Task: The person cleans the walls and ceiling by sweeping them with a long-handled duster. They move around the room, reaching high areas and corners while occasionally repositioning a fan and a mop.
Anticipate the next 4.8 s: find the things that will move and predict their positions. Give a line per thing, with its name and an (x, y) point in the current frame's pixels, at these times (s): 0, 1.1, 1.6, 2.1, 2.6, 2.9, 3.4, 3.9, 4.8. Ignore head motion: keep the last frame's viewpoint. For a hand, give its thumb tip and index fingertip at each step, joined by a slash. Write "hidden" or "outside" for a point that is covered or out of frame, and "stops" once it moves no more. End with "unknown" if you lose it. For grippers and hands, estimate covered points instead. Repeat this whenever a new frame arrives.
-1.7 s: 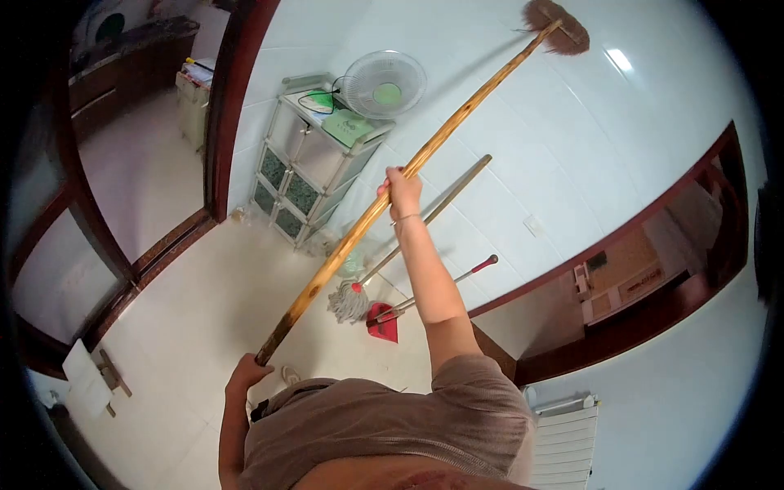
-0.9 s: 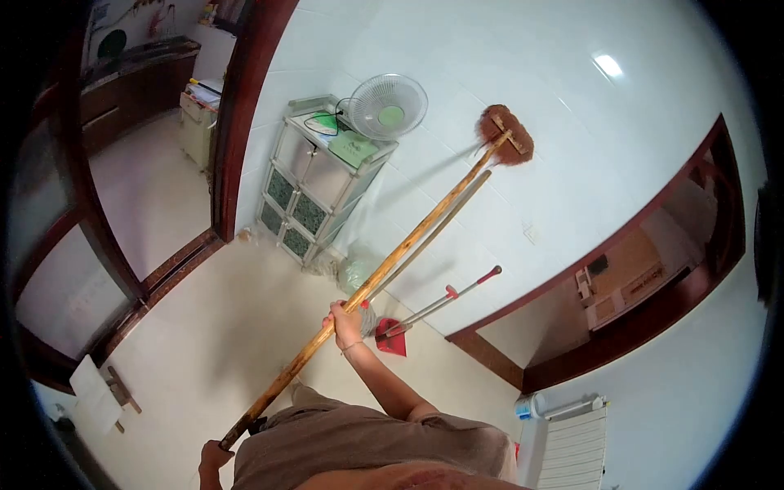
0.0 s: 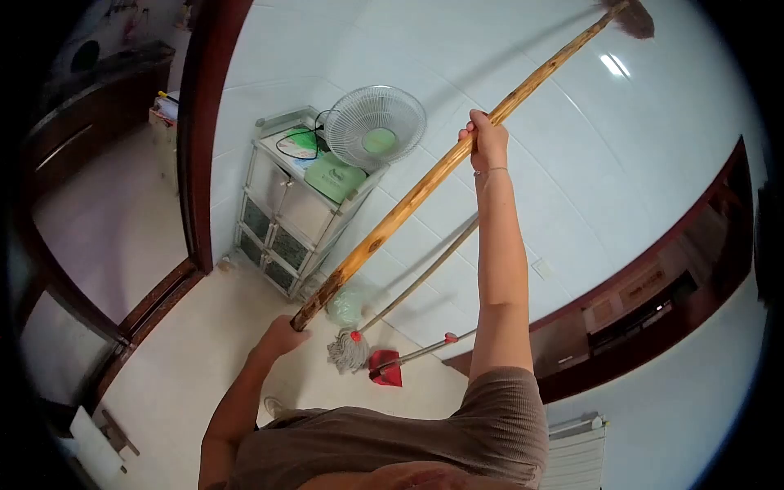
long wooden-handled brown duster: (456, 154) (319, 206) (380, 86) (363, 79) (287, 158) (307, 106) (371, 5) outside (216, 185)
left hand: (309, 331)/(295, 334) (182, 457)/(173, 454) (237, 316)/(224, 319) (210, 328)/(198, 332) (166, 425)/(156, 424) (178, 363)/(167, 366) (264, 167)/(254, 172) (229, 165)/(219, 174) (152, 441)/(145, 443)
right hand: (473, 112)/(473, 113) (225, 281)/(232, 277) (354, 86)/(352, 93) (334, 80)/(334, 85) (214, 209)/(222, 209) (258, 122)/(265, 121) (338, 6)/(359, 7) (299, 3)/(319, 2) (134, 322)/(135, 322)

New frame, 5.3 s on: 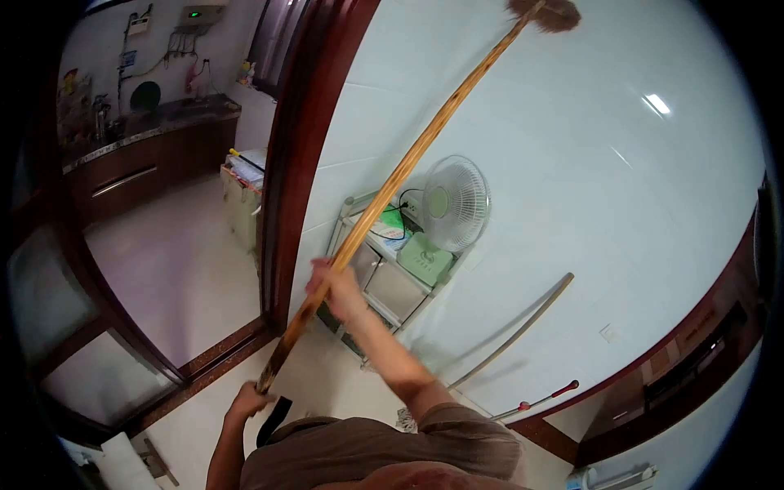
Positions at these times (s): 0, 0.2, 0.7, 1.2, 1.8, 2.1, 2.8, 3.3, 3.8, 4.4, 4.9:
long wooden-handled brown duster: (386, 196) (424, 160) (383, 247) (320, 303) (346, 226) (325, 265) (295, 342) (306, 325) (335, 294) (421, 347) (453, 407)
left hand: (274, 395)/(264, 398) (299, 347)/(290, 347) (246, 448)/(235, 445) outside (261, 423)/(253, 423) (232, 476)/(225, 476) outside outside outside outside outside
right hand: (317, 266)/(314, 261) (369, 202)/(363, 192) (285, 348)/(277, 334) (234, 416)/(232, 411) (307, 272)/(303, 264) (280, 308)/(276, 305) (252, 389)/(253, 391) (259, 380)/(264, 387) (302, 314)/(303, 318) (433, 415)/(432, 418) (473, 469)/(471, 471)

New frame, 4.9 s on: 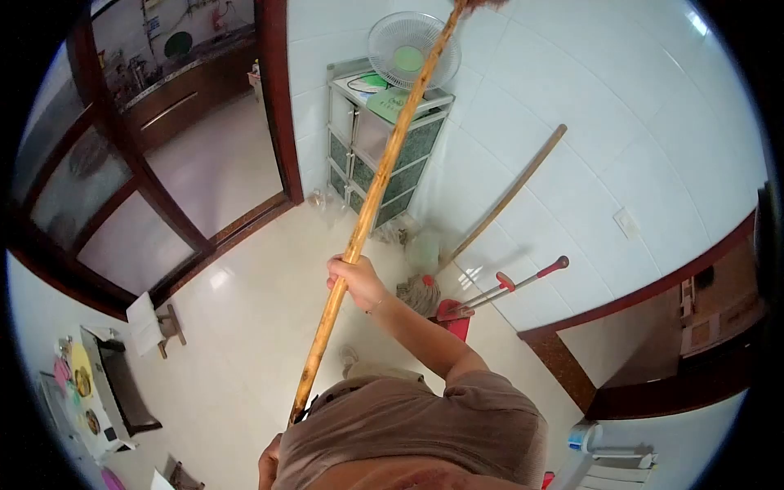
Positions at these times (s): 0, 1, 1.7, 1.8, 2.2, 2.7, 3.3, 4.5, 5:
long wooden-handled brown duster: (368, 214) (433, 281) (459, 304) (464, 312) (480, 331) (485, 325) (478, 312) (483, 303) (493, 306)
left hand: (292, 444)/(288, 447) outside outside outside outside outside (470, 475)/(462, 482) (481, 461)/(473, 467) (476, 471)/(468, 477)
right hand: (333, 263)/(334, 267) (410, 369)/(412, 372) (455, 377)/(455, 377) (458, 378)/(459, 378) (468, 380)/(471, 380) (474, 371)/(477, 371) (465, 341)/(469, 342) (465, 321)/(468, 321) (480, 341)/(482, 340)

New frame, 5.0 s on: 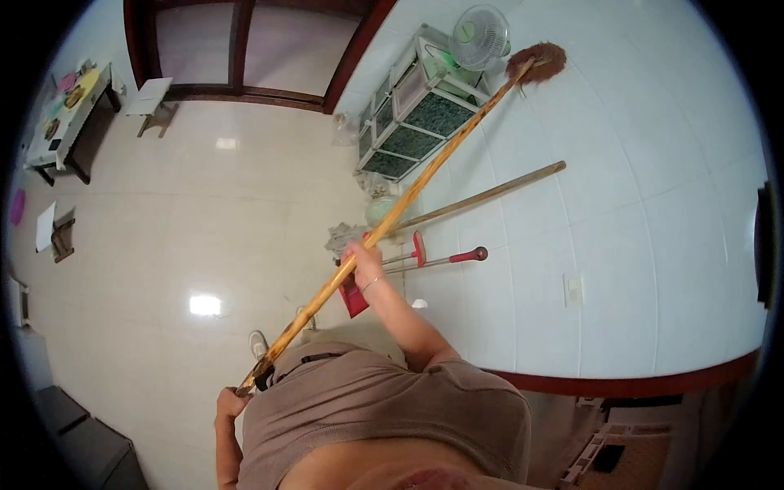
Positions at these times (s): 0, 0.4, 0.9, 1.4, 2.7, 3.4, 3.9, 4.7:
long wooden-handled brown duster: (386, 225) (401, 175) (385, 198) (352, 264) (276, 248) (271, 254) (275, 247) (244, 248)
left hand: (251, 392)/(241, 395) (287, 337)/(277, 344) (243, 364)/(235, 365) (182, 417)/(176, 410) (137, 342)/(128, 343) (119, 339)/(118, 335) (115, 338)/(110, 337) (97, 314)/(97, 313)
right hand: (349, 239)/(352, 243) (400, 147)/(403, 152) (362, 196)/(363, 203) (281, 299)/(283, 301) (256, 249)/(257, 253) (229, 250)/(230, 255) (241, 245)/(243, 249) (226, 252)/(229, 255)

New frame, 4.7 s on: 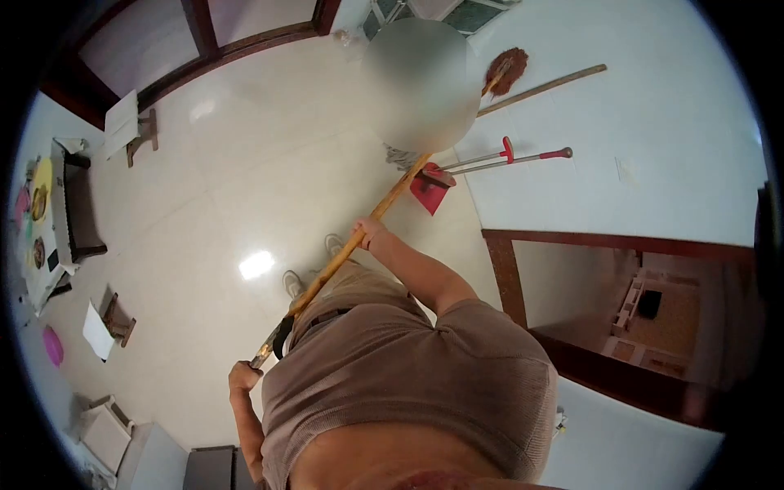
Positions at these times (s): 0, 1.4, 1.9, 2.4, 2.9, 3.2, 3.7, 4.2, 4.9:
long wooden-handled brown duster: (382, 208) (381, 192) (390, 195) (406, 227) (391, 197) (391, 188) (399, 225) (413, 225) (429, 258)
left hand: (259, 368)/(253, 368) (244, 361)/(238, 357) (247, 363)/(242, 362) (223, 367)/(218, 368) (245, 374)/(240, 374) (276, 368)/(268, 369) (266, 387)/(256, 387) (237, 371)/(231, 368) (239, 387)/(235, 388)
right hand: (356, 219)/(361, 220) (352, 195)/(355, 198) (361, 201)/(365, 203) (361, 239)/(365, 243) (358, 208)/(363, 211) (364, 192)/(369, 194) (364, 240)/(370, 242) (369, 238)/(373, 242) (383, 272)/(388, 278)

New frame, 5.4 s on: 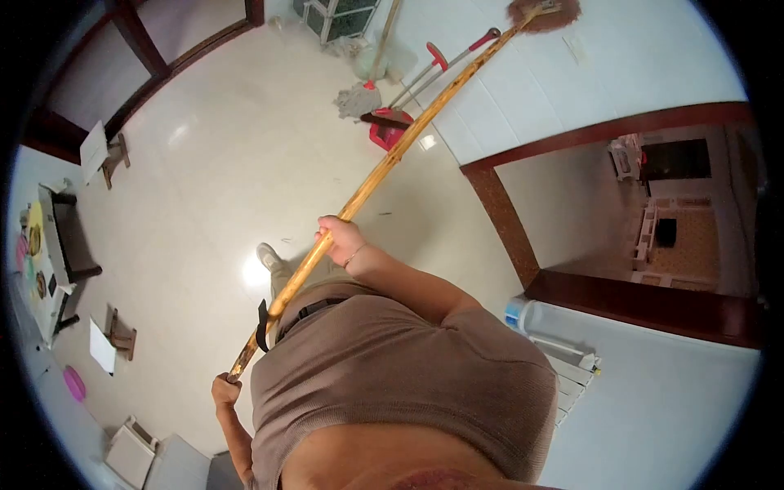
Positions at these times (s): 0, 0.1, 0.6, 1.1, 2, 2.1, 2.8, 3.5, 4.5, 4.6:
long wooden-handled brown duster: (379, 174) (387, 187) (420, 225) (450, 256) (470, 268) (471, 272) (467, 265) (453, 254) (471, 313) (472, 309)
left hand: (235, 380)/(233, 380) (254, 391)/(252, 391) (313, 429)/(308, 428) (384, 443)/(377, 443) (455, 431)/(449, 434) (458, 429)/(452, 431) (470, 398)/(464, 404) (462, 386)/(457, 391) (413, 476)/(408, 477) (412, 474)/(407, 474)
right hand: (321, 218)/(328, 221) (335, 231)/(341, 235) (383, 286)/(389, 291) (418, 310)/(420, 309) (452, 299)/(455, 297) (451, 299)/(454, 299) (444, 258)/(449, 259) (431, 247)/(437, 248) (448, 345)/(449, 345) (449, 346)/(449, 345)

